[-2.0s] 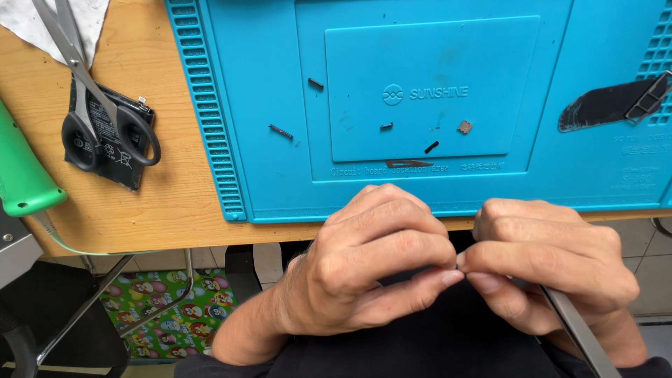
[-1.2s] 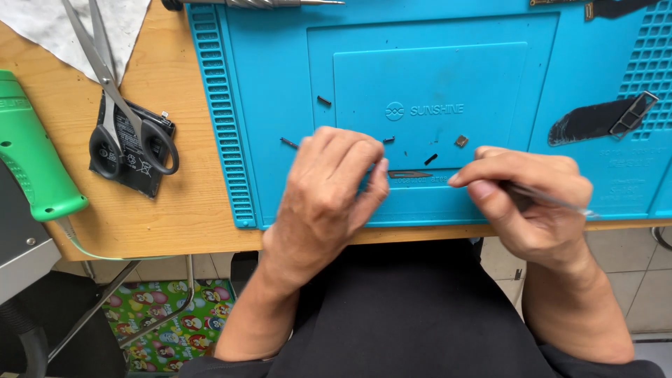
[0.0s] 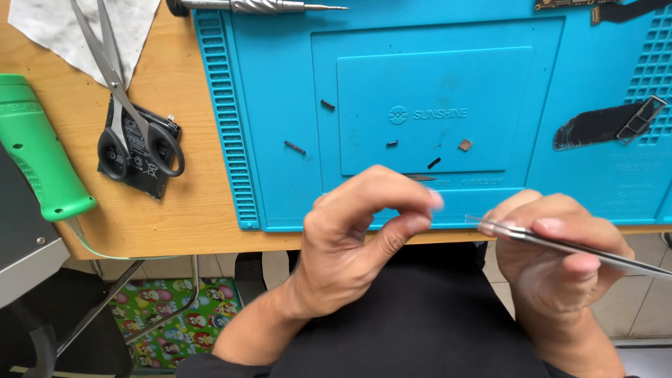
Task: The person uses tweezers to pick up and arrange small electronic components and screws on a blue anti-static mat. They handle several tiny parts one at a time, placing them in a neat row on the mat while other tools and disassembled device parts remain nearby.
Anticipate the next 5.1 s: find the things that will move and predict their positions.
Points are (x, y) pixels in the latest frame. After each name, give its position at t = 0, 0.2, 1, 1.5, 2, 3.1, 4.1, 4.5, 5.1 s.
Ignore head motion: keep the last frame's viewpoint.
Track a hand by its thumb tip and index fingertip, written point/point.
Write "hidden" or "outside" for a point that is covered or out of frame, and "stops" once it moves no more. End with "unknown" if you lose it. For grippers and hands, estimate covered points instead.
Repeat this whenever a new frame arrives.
metal tweezers: (578, 249) (574, 259) (548, 279) (544, 289) (537, 310) hidden (467, 292) (471, 292) (471, 287)
tiny dark component: hidden hidden (437, 262) hidden hidden hidden hidden hidden (365, 299)
left hand: (424, 217)/(432, 204) (424, 231)/(430, 226) (419, 256)/(419, 250) (421, 276)/(410, 223) (421, 268)/(415, 234) (390, 248)/(398, 233) (365, 308)/(373, 296) (373, 315)/(378, 295) (372, 318)/(377, 290)
right hand: (586, 267)/(543, 226) (594, 278)/(544, 241) (574, 299)/(521, 263) (558, 299)/(523, 268) (527, 313)/(514, 290) unknown

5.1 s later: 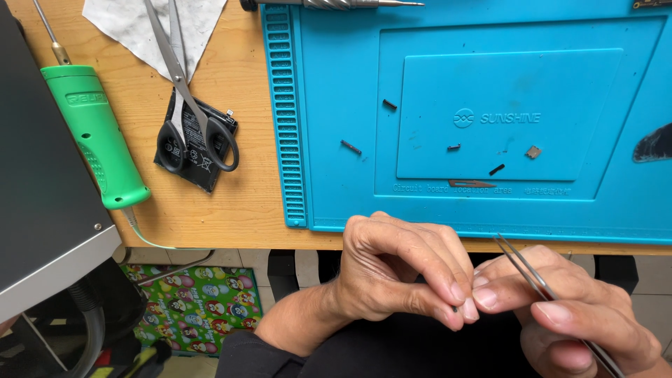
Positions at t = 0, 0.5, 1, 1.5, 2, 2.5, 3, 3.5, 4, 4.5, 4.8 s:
metal tweezers: (554, 301) (553, 295) (553, 289) (555, 286) (552, 290) (565, 274) (561, 274) (556, 275) (624, 245) outside outside
tiny dark component: (455, 309) (453, 303) (460, 291) (486, 308) (493, 300) (499, 292) (506, 285) (501, 280) (440, 215) hidden hidden
left hand: (455, 328)/(457, 299) (454, 318)/(451, 298) (468, 307)/(452, 283) (488, 325)/(479, 304) (495, 325)/(490, 304) (506, 313)/(510, 299) (502, 313)/(512, 300) (497, 308)/(509, 299) (336, 164)/(338, 161) (423, 216)/(433, 221) (465, 223)/(447, 231)
right hand: (584, 358)/(542, 309) (583, 353)/(544, 306) (574, 337)/(536, 293) (507, 307)/(510, 293) (501, 302)/(496, 293) (533, 299)/(529, 296) (534, 311)/(524, 296) (532, 305)/(519, 292) outside outside/(651, 184) outside

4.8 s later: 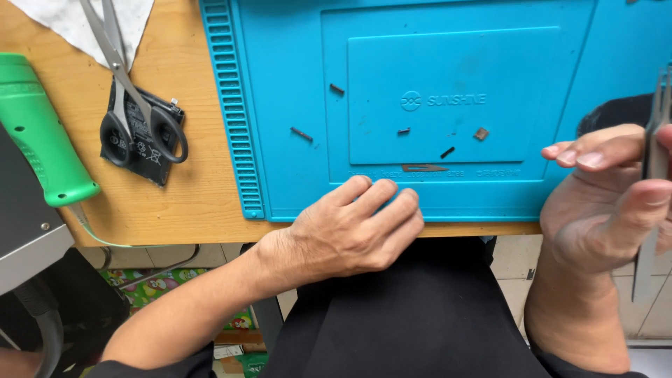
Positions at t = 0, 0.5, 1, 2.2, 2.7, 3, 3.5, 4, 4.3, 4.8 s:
metal tweezers: (653, 178) (654, 173) (671, 110) (632, 77) outside (647, 166) outside outside (635, 140) (635, 139)
left hand: (414, 207)/(400, 216) (404, 166)/(409, 165) (404, 153)/(430, 159) (408, 163)/(415, 159) (465, 156)/(459, 140) (475, 178)/(484, 136) (485, 180)/(490, 132) (319, 57)/(322, 4) (242, 89)/outside (295, 84)/outside
right hand: (664, 192)/(659, 126) (659, 187)/(662, 130) (645, 75)/(644, 61) (651, 62)/(609, 57) (648, 146)/outside (548, 160)/(596, 146) (573, 135)/(629, 125) outside (665, 143)/(660, 126) (635, 136)/(633, 128)

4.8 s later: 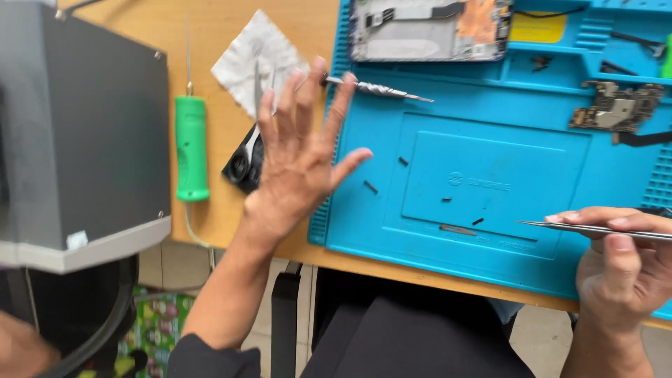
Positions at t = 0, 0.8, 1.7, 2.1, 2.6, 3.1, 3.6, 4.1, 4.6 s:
metal tweezers: (614, 231) outside (669, 233) outside (644, 233) outside (640, 233) (571, 184) (573, 177)
scalpel blade: (458, 229) (458, 229) (458, 229) (458, 229) (458, 229) (458, 229) (458, 229) (458, 229) (444, 228)
white cleaning cloth: (258, 61) (258, 61) (258, 61) (258, 61) (267, 52) (291, 67) (290, 74) stops
black-handled scissors: (252, 145) (252, 145) (252, 145) (252, 145) (264, 148) (278, 152) (272, 136) stops
left hand: (372, 151)/(344, 76) (552, 155)/(599, 54) (519, 163)/(526, 103) (454, 144)/(496, 118) (291, 89)/(281, 61) (313, 64)/(274, 50) (282, 107)/(275, 127) (439, 195)/(445, 182) (405, 168)/(403, 166)
right hand: (615, 229)/(613, 223) (608, 230)/(605, 220) (601, 230)/(599, 220) (607, 230)/(606, 222) (607, 226)/(607, 221) (618, 231)/(615, 222) (621, 225)/(620, 218) (565, 199)/(586, 201) (484, 226)/(465, 220)

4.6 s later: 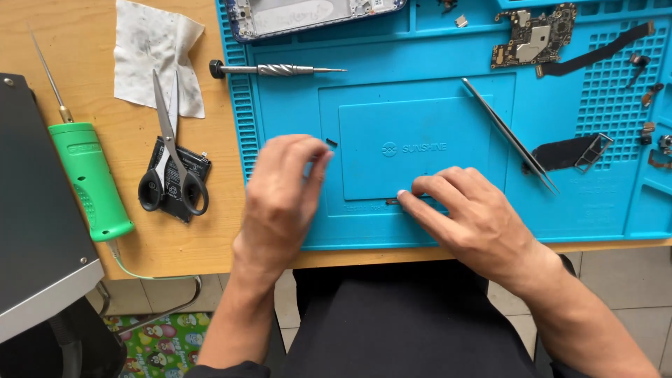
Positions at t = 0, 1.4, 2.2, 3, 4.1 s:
scalpel blade: (395, 202) (472, 147) (440, 154) (435, 183) (432, 185)
left hand: (328, 154)/(325, 151) (356, 200)/(377, 210) (363, 201)/(362, 202) (299, 200)/(300, 204) (304, 192)/(302, 196)
right hand: (427, 196)/(407, 194) (465, 160)/(465, 162) (444, 144)/(453, 142) (438, 171)/(438, 172) (436, 166)/(439, 172)

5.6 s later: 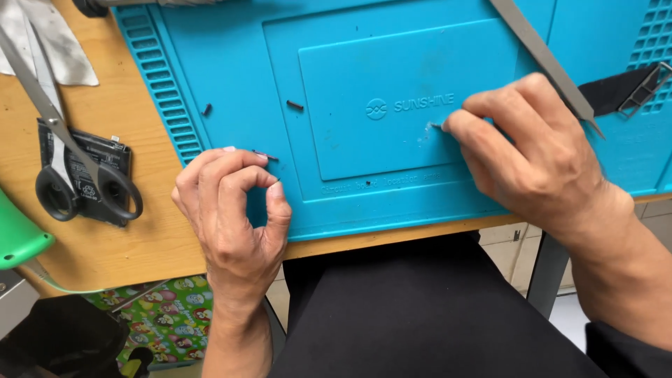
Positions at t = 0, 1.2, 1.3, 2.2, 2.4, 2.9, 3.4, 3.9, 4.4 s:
scalpel blade: (438, 126) (436, 128) (433, 130) (433, 145) (434, 143) (428, 143) (425, 135) (420, 135) (411, 137)
right hand: (464, 114)/(457, 124) (455, 117)/(455, 127) (455, 116)/(454, 126) (454, 120)/(453, 133) (454, 117)/(453, 133) (442, 120)/(447, 133) (445, 117)/(444, 132) (445, 110)/(441, 129) (444, 108)/(431, 134)

